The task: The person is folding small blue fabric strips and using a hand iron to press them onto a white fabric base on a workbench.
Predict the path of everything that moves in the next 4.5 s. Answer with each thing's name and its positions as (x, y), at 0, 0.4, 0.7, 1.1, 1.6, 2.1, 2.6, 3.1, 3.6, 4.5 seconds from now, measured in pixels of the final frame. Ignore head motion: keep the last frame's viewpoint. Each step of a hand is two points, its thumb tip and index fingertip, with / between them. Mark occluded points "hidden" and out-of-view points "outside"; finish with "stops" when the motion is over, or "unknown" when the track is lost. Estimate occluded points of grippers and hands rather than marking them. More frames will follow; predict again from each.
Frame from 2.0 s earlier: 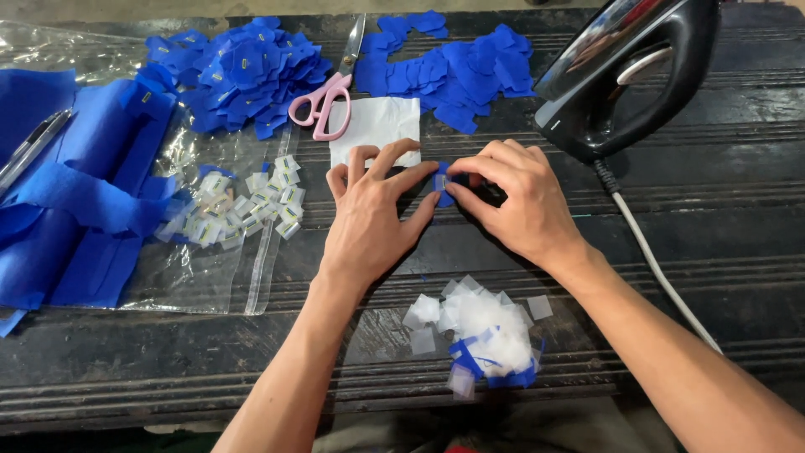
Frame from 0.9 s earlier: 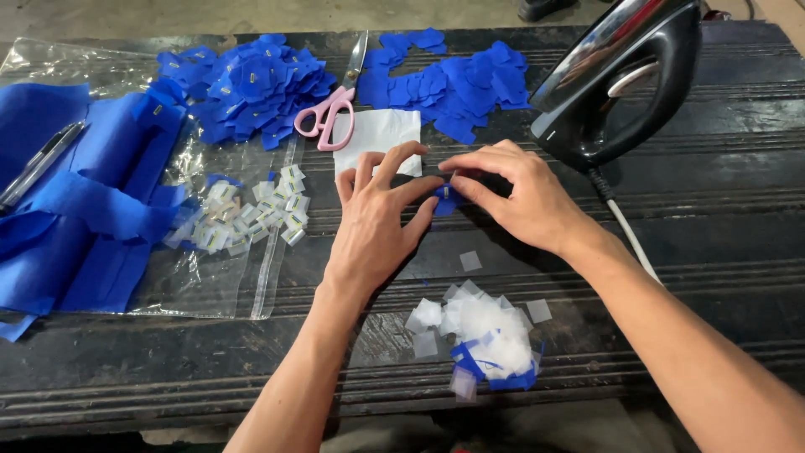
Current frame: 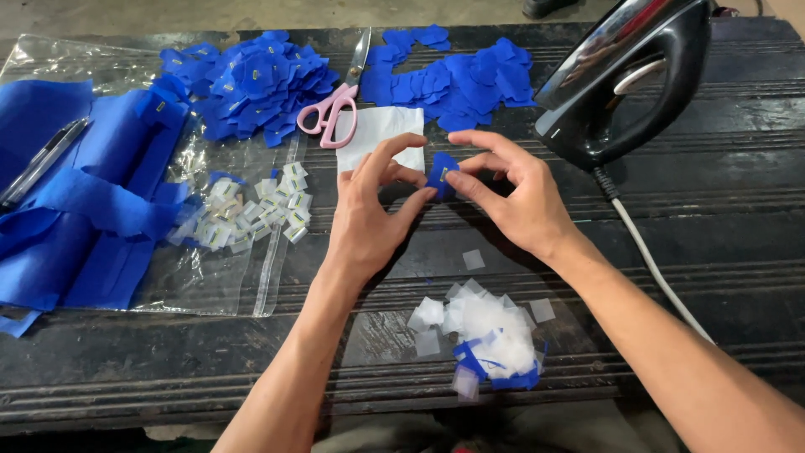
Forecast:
small blue fabric piece: (443, 174) (449, 183) (446, 182) (438, 186) (440, 191) (440, 192) (440, 190) (398, 141) hidden hidden
small blue fabric piece: (457, 121) (457, 121) (457, 121) (457, 121) (457, 121) (457, 121) (457, 121) (457, 121) (457, 121) (438, 174)
left hand: (436, 194)/(424, 137) (435, 197)/(422, 139) (430, 194)/(413, 133) (435, 195)/(416, 136) (430, 194)/(409, 139) (434, 192)/(412, 138) (430, 193)/(428, 174) (379, 145)/(382, 133) (231, 65)/(233, 84) (404, 180)/(432, 157)
right hand: (444, 177)/(448, 140) (454, 178)/(459, 146) (452, 184)/(458, 148) (448, 188)/(453, 158) (445, 188)/(446, 161) (446, 187)/(447, 162) (453, 185)/(451, 164) (458, 168)/(451, 156) (465, 172)/(452, 164) (448, 182)/(446, 174)

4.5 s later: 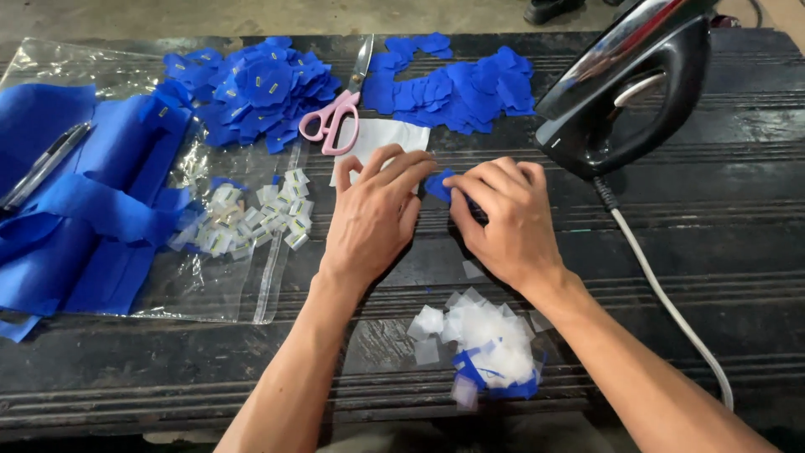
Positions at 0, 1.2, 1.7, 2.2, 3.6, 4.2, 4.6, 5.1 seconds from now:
small translucent transfer label: hidden hidden hidden hidden (450, 191) (455, 189) (454, 193) (466, 180)
left hand: (407, 191)/(435, 168) (384, 179)/(399, 159) (308, 194)/(281, 197) (293, 196)/(287, 196) (441, 187)/(448, 163) (447, 189)/(449, 179) (444, 191)/(449, 183) (442, 199)/(446, 179)
right hand: (450, 193)/(448, 185) (466, 199)/(457, 200) (468, 198)/(456, 199) (469, 199)/(457, 198) (457, 194)/(462, 190) (460, 196)/(466, 174) (452, 205)/(451, 194) (468, 196)/(473, 182)

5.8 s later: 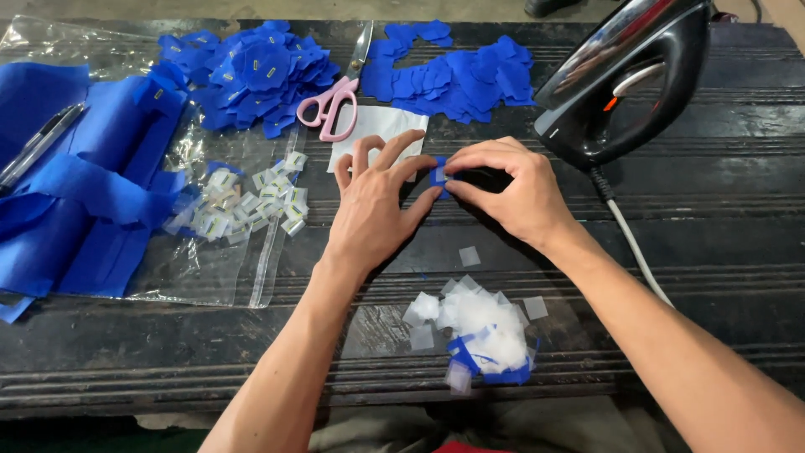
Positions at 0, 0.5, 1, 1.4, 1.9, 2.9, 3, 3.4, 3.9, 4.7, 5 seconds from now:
right hand: (443, 184)/(445, 169) (446, 181)/(445, 162) (445, 181)/(445, 163) (446, 180)/(445, 163) (446, 180)/(446, 161) (443, 183)/(444, 152) stops

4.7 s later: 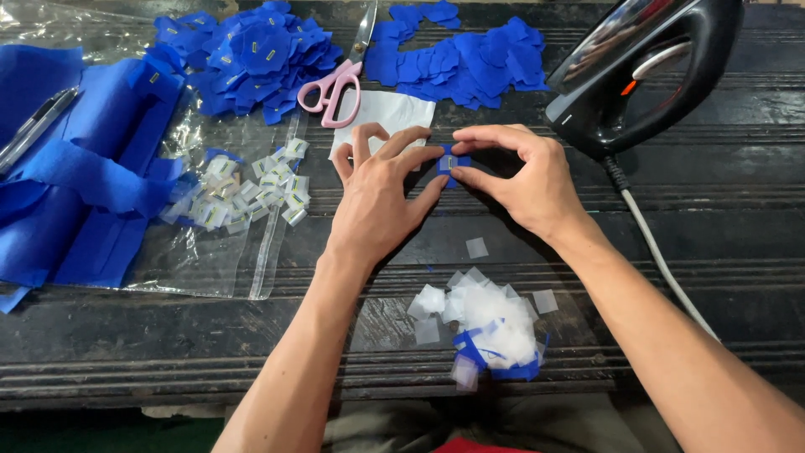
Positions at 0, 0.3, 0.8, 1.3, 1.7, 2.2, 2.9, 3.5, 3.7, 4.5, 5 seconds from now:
small blue fabric piece: (452, 165) (452, 165) (452, 166) (451, 169) (453, 184) (453, 184) hidden hidden hidden hidden hidden
white square pressing cloth: (384, 125) (384, 125) (384, 125) (385, 126) (399, 117) (441, 144) (454, 155) (451, 164) stops
left hand: (440, 182)/(440, 155) (441, 181)/(440, 153) (441, 182)/(439, 152) (409, 168)/(390, 121) (403, 156)/(410, 151) (401, 144)/(405, 130) (409, 170)/(405, 158) (410, 170)/(406, 159) (410, 170)/(404, 160) (440, 181)/(428, 150) (441, 178)/(429, 151)
right hand: (451, 172)/(453, 137) (450, 173)/(455, 136) (451, 176)/(454, 137) (451, 173)/(455, 131) (487, 131)/(459, 110) (503, 125)/(472, 130) (512, 118)/(483, 134) (480, 162)/(482, 144) (481, 175)/(483, 158) (493, 163)/(495, 149) (666, 87)/(709, 109)

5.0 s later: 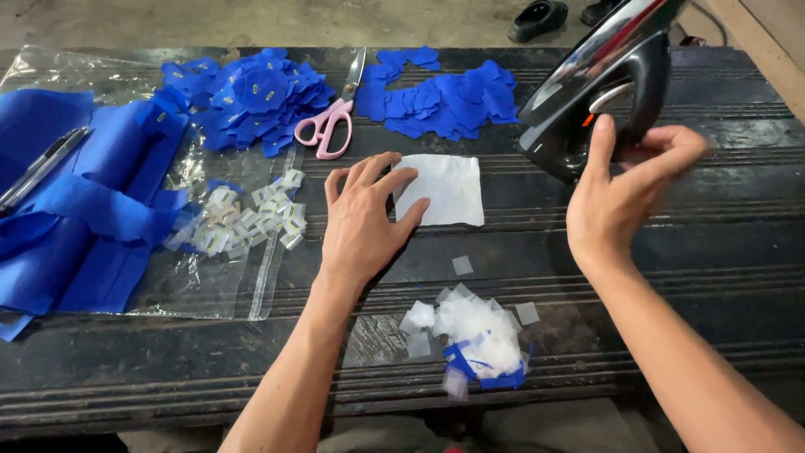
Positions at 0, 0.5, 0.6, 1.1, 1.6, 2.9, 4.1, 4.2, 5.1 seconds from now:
black and chrome clothes iron: (597, 98) (586, 85) (576, 79) (541, 153) (564, 189) (552, 192) (553, 195) (556, 183) (594, 99)
right hand: (613, 122)/(648, 140) (623, 83)/(630, 89) (614, 68)/(621, 75) (532, 116)/(559, 130) (532, 166)/(581, 142) (515, 183)/(550, 145) (520, 186)/(555, 145) (527, 163)/(561, 134) (626, 80)/(636, 101)

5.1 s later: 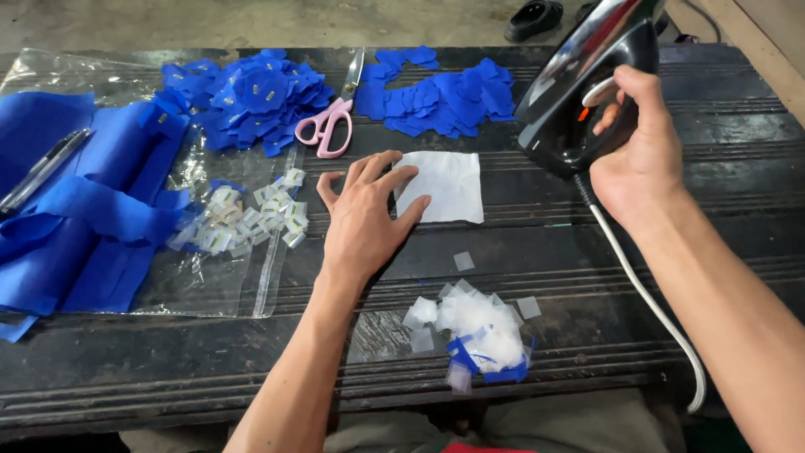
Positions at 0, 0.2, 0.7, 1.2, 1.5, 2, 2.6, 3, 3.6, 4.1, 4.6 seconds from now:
white square pressing cloth: (439, 186) (438, 186) (436, 185) (436, 185) (435, 182) (432, 174) (402, 149) (382, 152) (374, 149) stops
left hand: (427, 201)/(415, 177) (426, 198)/(414, 176) (425, 197)/(414, 173) (450, 227)/(435, 184) (442, 211)/(434, 192) (427, 190)/(425, 189) (395, 164)/(396, 161) (415, 164)/(386, 166) (439, 205)/(431, 181) stops
right hand: (623, 73)/(632, 95) (629, 75)/(636, 99) (612, 116)/(659, 143) (488, 190)/(491, 181) (480, 187)/(478, 183) (470, 195)/(476, 188) (458, 200)/(447, 194) (460, 201)/(450, 197) (452, 192)/(445, 182) (442, 197)/(441, 184) (441, 198)/(443, 186)

